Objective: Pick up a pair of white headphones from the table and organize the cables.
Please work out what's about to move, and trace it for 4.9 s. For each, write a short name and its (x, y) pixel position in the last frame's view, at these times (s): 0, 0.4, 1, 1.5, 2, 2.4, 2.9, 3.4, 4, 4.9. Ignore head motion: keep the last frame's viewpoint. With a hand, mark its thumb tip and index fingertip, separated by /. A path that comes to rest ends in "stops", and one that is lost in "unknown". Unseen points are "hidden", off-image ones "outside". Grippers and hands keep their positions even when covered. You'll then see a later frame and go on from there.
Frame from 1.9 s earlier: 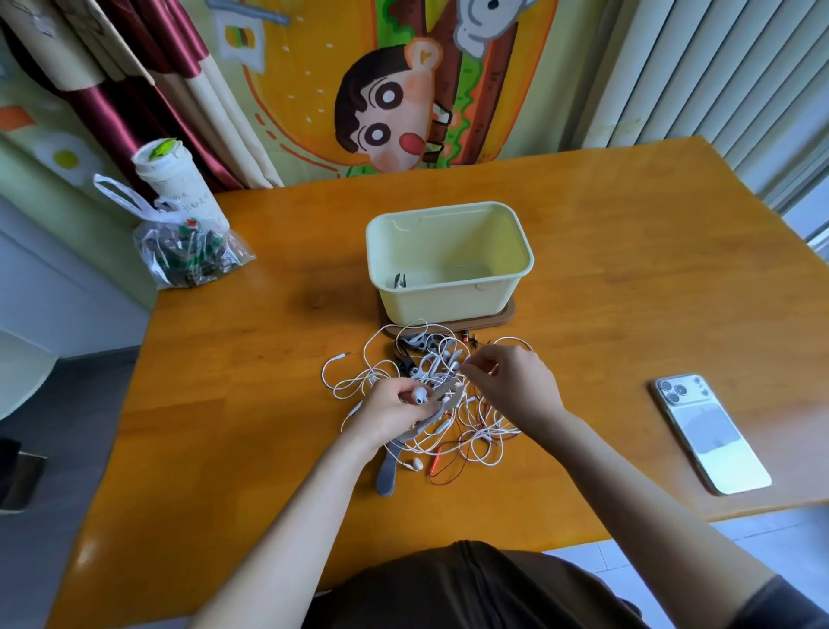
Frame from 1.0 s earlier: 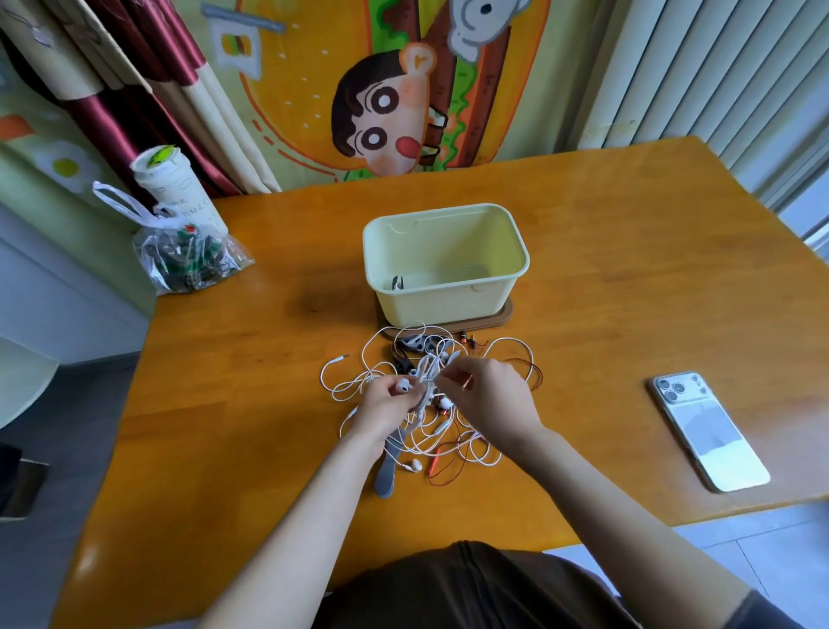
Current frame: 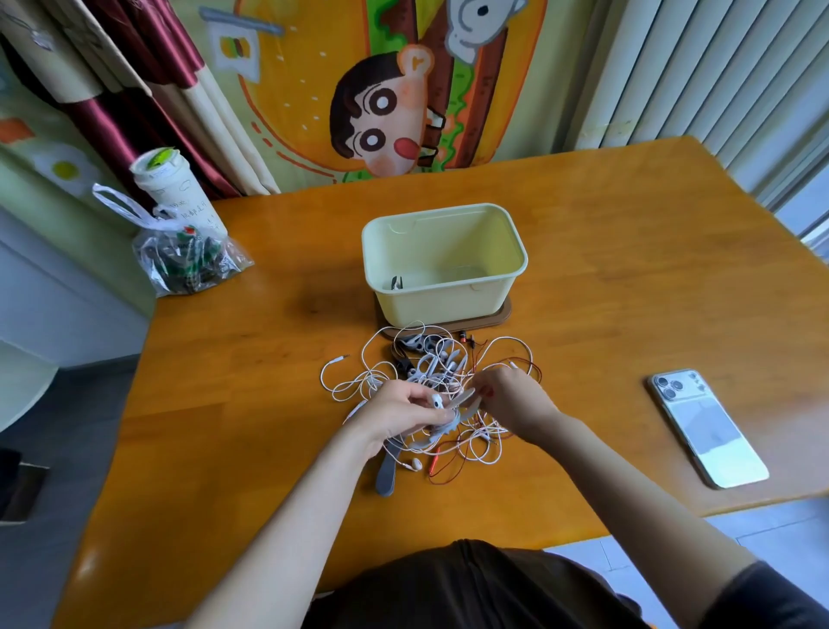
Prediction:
white earphones on a light gray cable winder: (448, 409) (444, 412) (424, 370) (435, 347) (442, 367) (447, 361) (451, 355) (450, 353) (441, 350) (441, 352)
left hand: (453, 416)/(451, 403) (447, 423)/(445, 404) (425, 355)/(424, 371) (424, 341)/(440, 345) (433, 361)/(452, 355) (437, 357)/(457, 358) (444, 353)/(465, 353) (443, 345)/(461, 354) (429, 352)/(438, 344) (435, 345)/(447, 343)
right hand: (479, 394)/(467, 395) (468, 385)/(466, 389) (441, 380)/(433, 373) (436, 403)/(428, 384) (468, 375)/(463, 376) (467, 354)/(479, 350) (470, 342)/(481, 319) (472, 349)/(464, 315) (457, 354)/(453, 342) (448, 350)/(464, 336)

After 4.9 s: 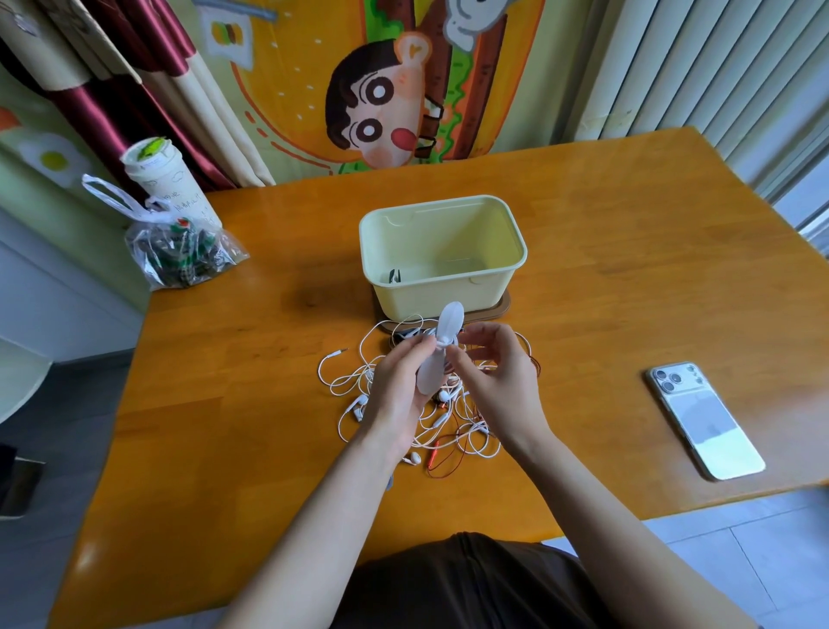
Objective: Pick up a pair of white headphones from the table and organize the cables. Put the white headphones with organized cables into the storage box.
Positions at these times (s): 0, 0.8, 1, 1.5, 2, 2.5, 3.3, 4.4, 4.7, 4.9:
white earphones on a light gray cable winder: (440, 346) (442, 344) (439, 340) (439, 338) (431, 316) (426, 250) (415, 282) (410, 274) stops
tangled bunch of white earphones: (444, 412) (444, 412) (444, 412) (444, 412) (444, 412) (444, 412) (444, 412) (444, 412) (425, 417) (423, 416)
left hand: (435, 339)/(447, 336) (439, 345)/(447, 327) (438, 347)/(437, 324) (443, 345)/(434, 321) (434, 320)/(424, 306) (415, 254)/(412, 247) (373, 270)/(362, 259) (369, 329)/(368, 320) (409, 405)/(401, 385) (403, 403)/(398, 388)
right hand: (448, 344)/(464, 330) (451, 346)/(457, 329) (448, 347)/(452, 330) (443, 344)/(454, 336) (439, 329)/(444, 317) (429, 275)/(436, 259) (428, 284)/(432, 282) (412, 322)/(409, 317) (433, 390)/(421, 364) (425, 379)/(410, 355)

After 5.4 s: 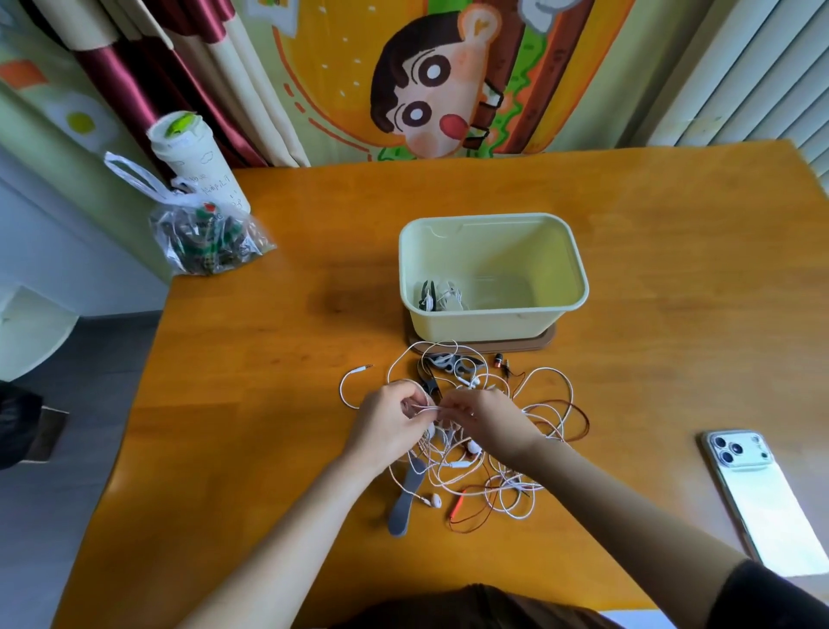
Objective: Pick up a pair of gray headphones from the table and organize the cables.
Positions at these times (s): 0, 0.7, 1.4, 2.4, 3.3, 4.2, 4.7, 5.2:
gray wired earphones: (451, 364) (446, 367) (500, 348) (510, 333) (449, 364) (518, 372) (473, 352) (488, 399)
tangled bunch of white earphones: (449, 438) (445, 441) (470, 447) (482, 470) (487, 500) (488, 495) (500, 527) (496, 517)
left hand: (436, 409)/(433, 413) (434, 345)/(451, 359) (464, 416)/(472, 439) (451, 383)/(454, 407) (448, 352)/(454, 387) (434, 385)/(443, 405) (466, 364)/(466, 374) (452, 404)/(462, 428)
right hand: (439, 408)/(439, 414) (437, 394)/(429, 391) (563, 310)/(546, 337) (583, 297)/(562, 314) (489, 367)/(447, 345) (602, 338)/(586, 325) (510, 336)/(488, 357) (528, 399)/(514, 356)

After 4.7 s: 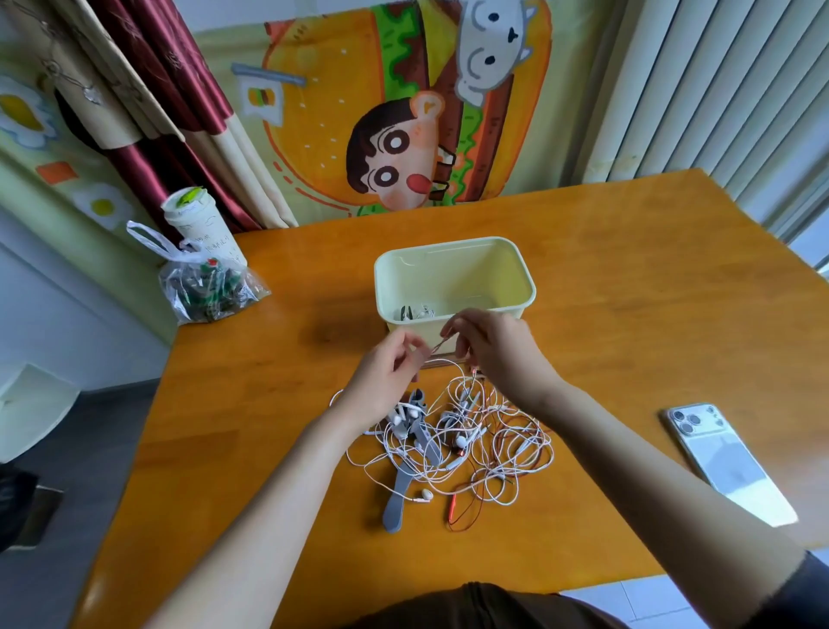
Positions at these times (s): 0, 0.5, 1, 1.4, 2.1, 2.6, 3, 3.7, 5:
gray wired earphones: (440, 346) (463, 394) (463, 390) (463, 403) (459, 398) (447, 388) (448, 382) (437, 386) (435, 405)
dark gray cable winder: (398, 494) (398, 494) (398, 494) (395, 501) (364, 441) (419, 388) (427, 399) (426, 421) (422, 437)
tangled bunch of white earphones: (447, 431) (445, 437) (436, 440) (422, 459) stops
left hand: (429, 345)/(431, 354) (425, 386)/(435, 408) (397, 395)/(389, 389) (421, 495)/(399, 479) (381, 417)/(364, 442) (422, 390)/(412, 375) (425, 403)/(419, 386) (430, 386)/(444, 392) (442, 420)/(443, 419)
right hand: (459, 314)/(444, 334) (491, 378)/(475, 345) (471, 375)/(466, 390) (469, 403)/(469, 415) (463, 388)/(463, 399) (452, 368)/(444, 380) (456, 361)/(447, 380) (442, 390)/(434, 395) (467, 360)/(470, 387)

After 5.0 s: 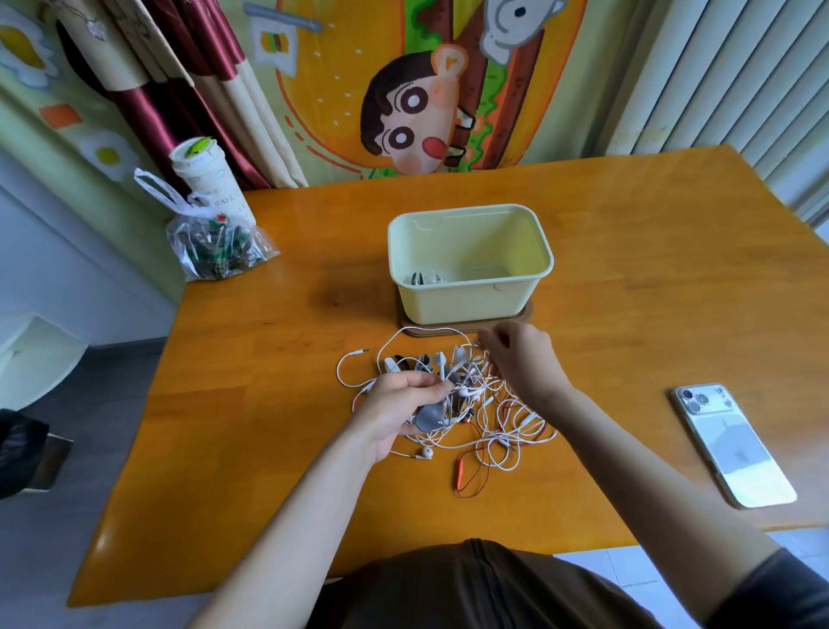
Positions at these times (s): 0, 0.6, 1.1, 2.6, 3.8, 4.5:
gray wired earphones: (447, 370) (450, 383) (427, 361) (450, 338) (447, 350) (453, 345)
dark gray cable winder: (433, 399) (432, 412) (422, 386) (440, 357) (449, 344) (454, 342)
left hand: (453, 385)/(454, 384) (457, 397)/(454, 393) (435, 365)/(434, 365) (437, 361)/(440, 343) (455, 367)/(443, 338) (433, 356)/(450, 342)
right hand: (481, 326)/(482, 354) (440, 352)/(447, 364) (456, 345)/(456, 363) (454, 340)/(455, 347) (453, 355)/(452, 360) (448, 355)/(452, 355)

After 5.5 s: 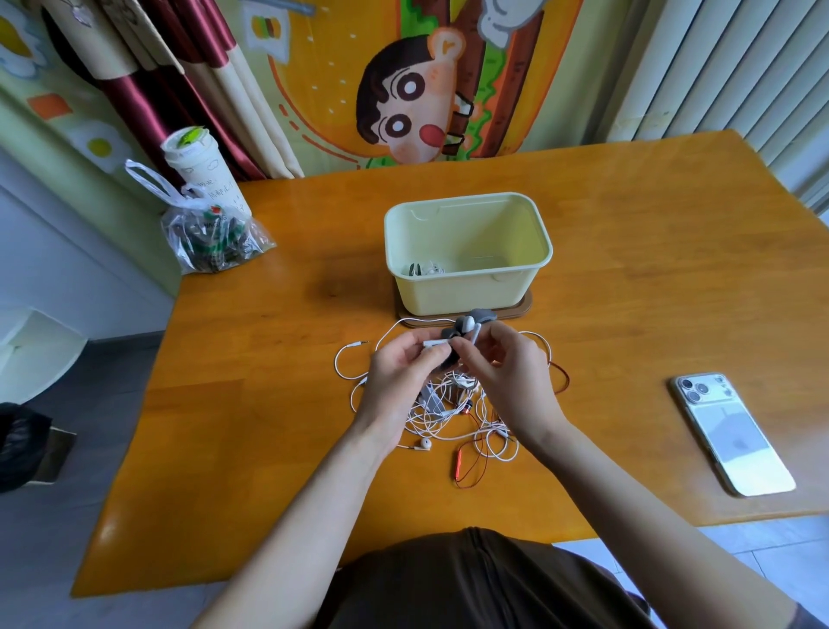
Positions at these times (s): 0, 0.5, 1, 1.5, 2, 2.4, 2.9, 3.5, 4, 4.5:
gray wired earphones: (453, 335) (448, 335) (448, 333) (446, 333) (450, 330) (447, 333) (438, 342) (437, 341) (439, 354) (437, 374)
dark gray cable winder: (460, 337) (454, 336) (448, 341) (449, 339) (445, 344) (444, 344) (449, 339) (447, 351) (454, 352) (449, 359)
left hand: (445, 348)/(452, 333) (438, 341)/(444, 340) (433, 340)/(443, 341) (434, 338)/(437, 331) (428, 330)/(442, 321) (428, 332)/(443, 333) (435, 348)/(440, 335) (449, 360)/(452, 348) (458, 378)/(456, 343) (442, 343)/(449, 346)
right hand: (453, 338)/(466, 351) (455, 341)/(459, 338) (446, 342)/(452, 341) (452, 339)/(462, 336) (453, 336)/(455, 337) (452, 338)/(456, 340) (455, 345)/(454, 358) (467, 334)/(466, 334) (466, 341)/(463, 341) (455, 355)/(442, 341)

